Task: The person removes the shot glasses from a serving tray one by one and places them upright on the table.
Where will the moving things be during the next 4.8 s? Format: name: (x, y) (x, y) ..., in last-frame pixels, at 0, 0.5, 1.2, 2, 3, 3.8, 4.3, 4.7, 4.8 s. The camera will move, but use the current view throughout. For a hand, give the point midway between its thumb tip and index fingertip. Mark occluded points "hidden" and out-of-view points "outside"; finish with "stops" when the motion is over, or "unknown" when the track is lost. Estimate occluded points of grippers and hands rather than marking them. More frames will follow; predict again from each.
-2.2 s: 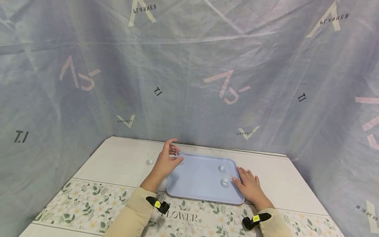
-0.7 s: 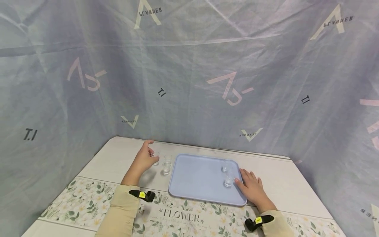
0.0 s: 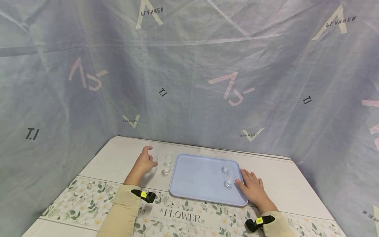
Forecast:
left hand: (154, 155) (152, 157) (151, 158) (150, 148) (183, 144) (214, 156) (226, 163) (231, 168) (231, 169)

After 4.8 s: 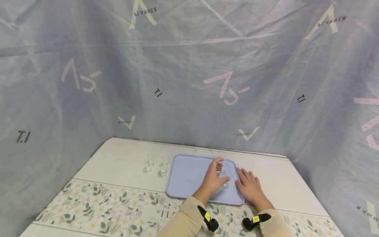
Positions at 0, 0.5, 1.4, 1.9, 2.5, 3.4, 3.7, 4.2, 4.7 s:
clear shot glass: (226, 180) (226, 180) (224, 179) (220, 178) (208, 174) (182, 172) (174, 171) (164, 172) (161, 177)
left hand: (227, 168) (228, 171) (227, 170) (223, 167) (211, 163) (184, 162) (176, 160) (166, 163) (161, 169)

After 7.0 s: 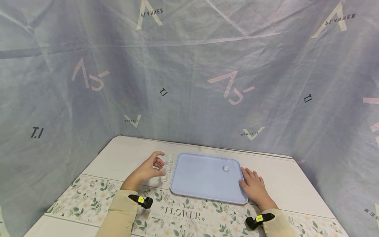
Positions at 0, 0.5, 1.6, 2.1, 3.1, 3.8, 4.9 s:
clear shot glass: (226, 165) (226, 165) (226, 165) (226, 165) (228, 165) (225, 168) (198, 165)
left hand: (165, 164) (171, 151) (213, 149) (224, 158) (231, 159) (229, 159) (200, 154)

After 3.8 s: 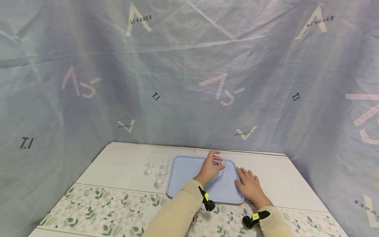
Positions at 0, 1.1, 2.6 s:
clear shot glass: (220, 169) (192, 166) (144, 176)
left hand: (223, 159) (194, 156) (144, 166)

